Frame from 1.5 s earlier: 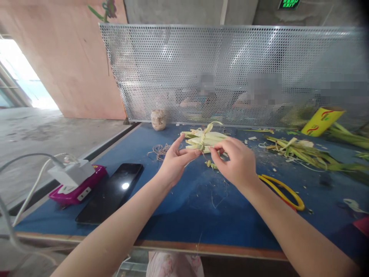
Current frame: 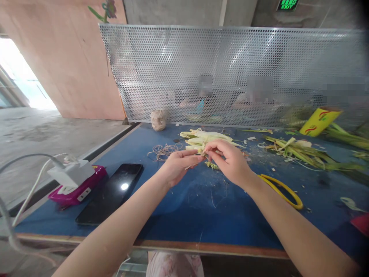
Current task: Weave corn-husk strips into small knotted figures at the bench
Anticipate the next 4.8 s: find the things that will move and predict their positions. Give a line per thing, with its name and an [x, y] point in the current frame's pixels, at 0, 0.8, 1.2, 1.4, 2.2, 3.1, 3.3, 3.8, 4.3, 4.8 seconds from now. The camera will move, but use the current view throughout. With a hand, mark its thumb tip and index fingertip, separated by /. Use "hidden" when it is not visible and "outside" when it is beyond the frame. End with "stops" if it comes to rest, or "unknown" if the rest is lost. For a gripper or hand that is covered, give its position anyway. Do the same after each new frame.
knotted corn-husk figure: [204, 150] [203, 155] [202, 152] [201, 147] [202, 141] [202, 148] [203, 149] [202, 149] [203, 146] [202, 146]
left hand: [206, 158]/[204, 154] [204, 162]/[200, 154] [203, 158]/[203, 153] [200, 155]/[201, 152] [201, 151]/[201, 147] [203, 156]/[201, 147] [204, 157]/[201, 148] [205, 157]/[204, 148] [203, 156]/[198, 147] [204, 156]/[201, 148]
right hand: [208, 152]/[205, 154] [207, 152]/[205, 155] [212, 153]/[208, 153] [212, 154]/[208, 154] [207, 156]/[206, 158] [207, 159]/[205, 161] [208, 157]/[206, 158] [209, 153]/[205, 146] [207, 154]/[206, 156] [210, 154]/[208, 159]

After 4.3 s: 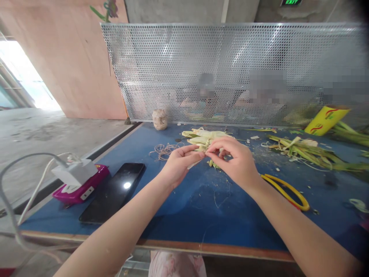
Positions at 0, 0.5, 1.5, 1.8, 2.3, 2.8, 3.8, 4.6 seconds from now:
left hand: [205, 155]/[201, 147] [207, 155]/[203, 147] [211, 156]/[203, 141] [207, 153]/[200, 141] [206, 152]/[203, 141] [207, 152]/[206, 144] [207, 153]/[204, 140] [209, 156]/[206, 140]
right hand: [210, 154]/[209, 155] [212, 154]/[211, 158] [215, 153]/[211, 148] [211, 152]/[210, 150] [209, 154]/[207, 153] [210, 160]/[206, 154] [214, 153]/[208, 154] [217, 153]/[207, 148]

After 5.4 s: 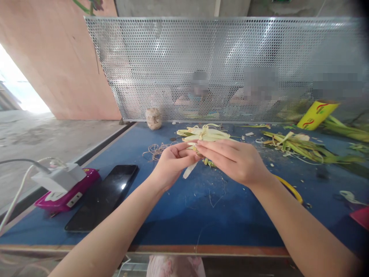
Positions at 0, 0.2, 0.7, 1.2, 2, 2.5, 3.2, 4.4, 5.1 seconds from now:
left hand: [202, 158]/[202, 144] [203, 158]/[203, 142] [204, 158]/[204, 147] [203, 158]/[202, 144] [203, 156]/[200, 141] [203, 156]/[199, 140] [203, 155]/[195, 134] [202, 153]/[190, 134] [201, 154]/[190, 135]
right hand: [210, 157]/[197, 152] [211, 156]/[203, 153] [209, 161]/[201, 154] [213, 155]/[209, 152] [208, 156]/[209, 153] [209, 155]/[209, 152] [205, 152]/[206, 150] [204, 152]/[200, 152] [206, 153]/[203, 153]

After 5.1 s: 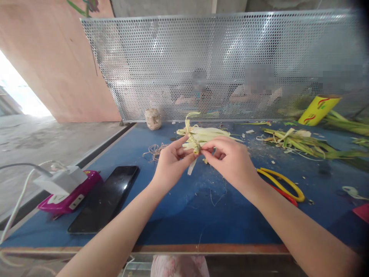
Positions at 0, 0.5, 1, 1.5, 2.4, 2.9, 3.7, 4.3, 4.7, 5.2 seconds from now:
knotted corn-husk figure: [194, 142] [195, 142] [196, 141] [196, 140] [194, 141] [194, 140] [198, 142] [195, 144] [196, 148] [199, 147]
left hand: [201, 154]/[189, 134] [200, 151]/[189, 135] [200, 151]/[191, 134] [200, 151]/[191, 133] [197, 148]/[190, 136] [200, 152]/[188, 131] [202, 155]/[190, 138] [204, 155]/[203, 150] [206, 157]/[205, 149] [208, 158]/[205, 144]
right hand: [205, 153]/[202, 152] [209, 153]/[206, 154] [201, 157]/[205, 156] [204, 155]/[205, 154] [206, 157]/[207, 162] [204, 156]/[200, 158] [203, 151]/[213, 160] [211, 150]/[198, 144] [210, 153]/[199, 149] [209, 152]/[204, 149]

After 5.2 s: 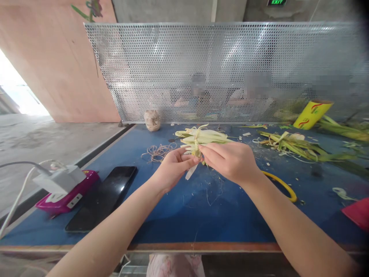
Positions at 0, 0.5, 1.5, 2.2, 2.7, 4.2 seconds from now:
knotted corn-husk figure: [196, 148] [197, 148] [195, 148] [198, 158] [197, 160] [204, 166]
left hand: [204, 159]/[201, 145] [202, 161]/[192, 139] [199, 159]/[194, 143] [199, 165]/[204, 156] [200, 166]/[201, 159] [200, 156]/[176, 131]
right hand: [205, 153]/[200, 150] [210, 149]/[207, 153] [205, 158]/[205, 159] [202, 163]/[191, 156] [203, 164]/[189, 157] [198, 153]/[199, 159]

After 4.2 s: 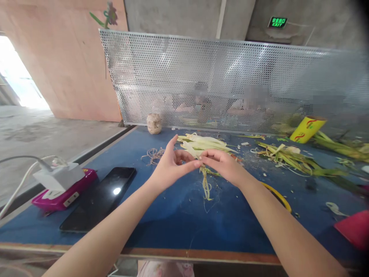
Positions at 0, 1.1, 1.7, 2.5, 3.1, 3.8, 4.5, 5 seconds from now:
knotted corn-husk figure: [204, 172] [201, 167] [196, 166] [197, 168] [202, 165] [204, 163] [204, 163] [191, 158]
left hand: [201, 162]/[179, 136] [194, 161]/[185, 131] [195, 155]/[177, 137] [196, 154]/[178, 141] [195, 163]/[178, 131] [204, 168]/[181, 129] [199, 162]/[174, 128] [185, 149]/[166, 130]
right hand: [199, 159]/[199, 165] [198, 155]/[197, 161] [196, 158]/[191, 164] [197, 158]/[196, 168] [202, 155]/[201, 162] [205, 149]/[201, 155] [205, 149]/[200, 155] [194, 160]/[192, 155]

